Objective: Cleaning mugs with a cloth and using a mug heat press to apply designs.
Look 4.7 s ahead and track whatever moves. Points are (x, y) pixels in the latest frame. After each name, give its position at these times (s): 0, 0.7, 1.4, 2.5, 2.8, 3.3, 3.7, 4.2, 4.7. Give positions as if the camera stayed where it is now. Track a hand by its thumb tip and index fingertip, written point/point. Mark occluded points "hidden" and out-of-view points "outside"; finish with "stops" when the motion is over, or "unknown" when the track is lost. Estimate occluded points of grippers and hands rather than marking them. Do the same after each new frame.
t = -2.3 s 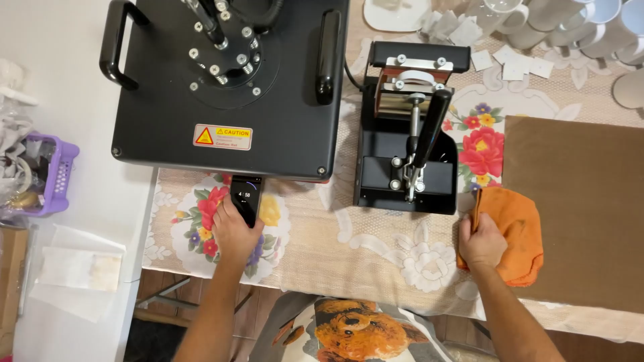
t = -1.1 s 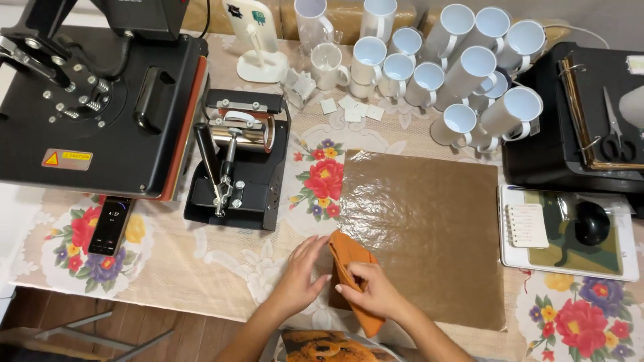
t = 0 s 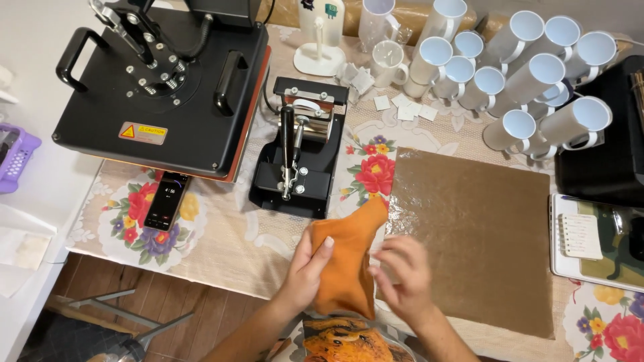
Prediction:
orange cloth: (344, 259) (354, 243) (332, 181) (329, 189) stops
left hand: (329, 240)/(336, 224) (364, 305)/(365, 250) (290, 199)/(288, 186) (303, 108)/(299, 108) (308, 111)/(304, 113) (311, 104)/(303, 124) (294, 97)/(300, 124) (296, 97)/(302, 124) (301, 101)/(303, 127)
right hand: (372, 267)/(376, 254) (289, 253)/(303, 274) (333, 162)/(342, 162) stops

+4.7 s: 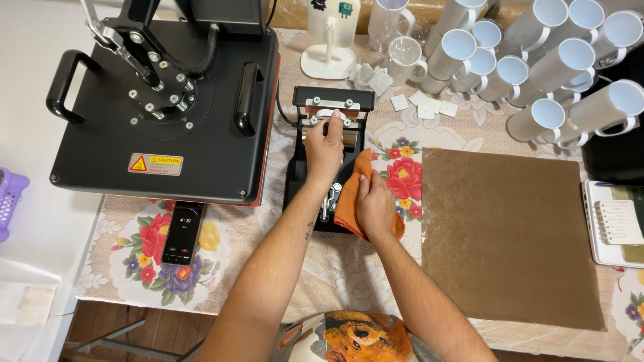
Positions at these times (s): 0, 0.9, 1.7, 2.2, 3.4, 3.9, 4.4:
left hand: (338, 113)/(342, 141) (345, 114)/(340, 142) (342, 113)/(338, 141) (342, 113)/(338, 141) (343, 114)/(339, 140) (343, 114)/(340, 140) (323, 120)/(340, 138)

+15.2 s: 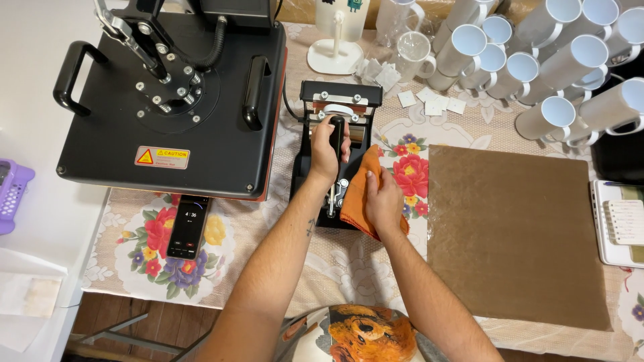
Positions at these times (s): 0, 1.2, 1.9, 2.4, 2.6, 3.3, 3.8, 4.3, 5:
left hand: (335, 125)/(348, 135) (355, 119)/(348, 136) (356, 120)/(350, 134) (356, 119)/(351, 134) (355, 115)/(350, 134) (323, 106)/(349, 135) (328, 106)/(348, 135) (327, 106)/(349, 135) (340, 108)/(348, 134)

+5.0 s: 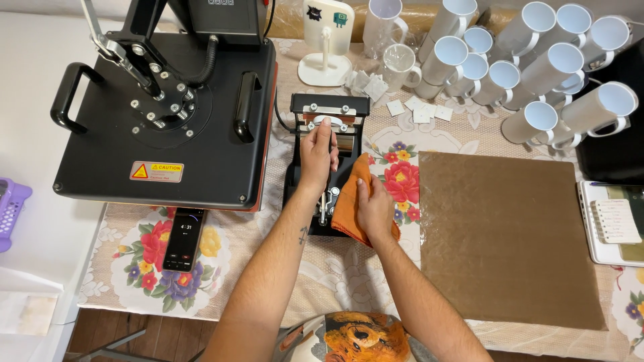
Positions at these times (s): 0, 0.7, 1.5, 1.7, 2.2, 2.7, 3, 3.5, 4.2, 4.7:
left hand: (326, 120)/(336, 144) (324, 120)/(336, 145) (323, 120)/(335, 144) (323, 120)/(336, 144) (323, 120)/(336, 144) (324, 119)/(336, 144) (324, 119)/(337, 143) (324, 119)/(336, 144) (326, 127)/(337, 144) (343, 128)/(338, 145)

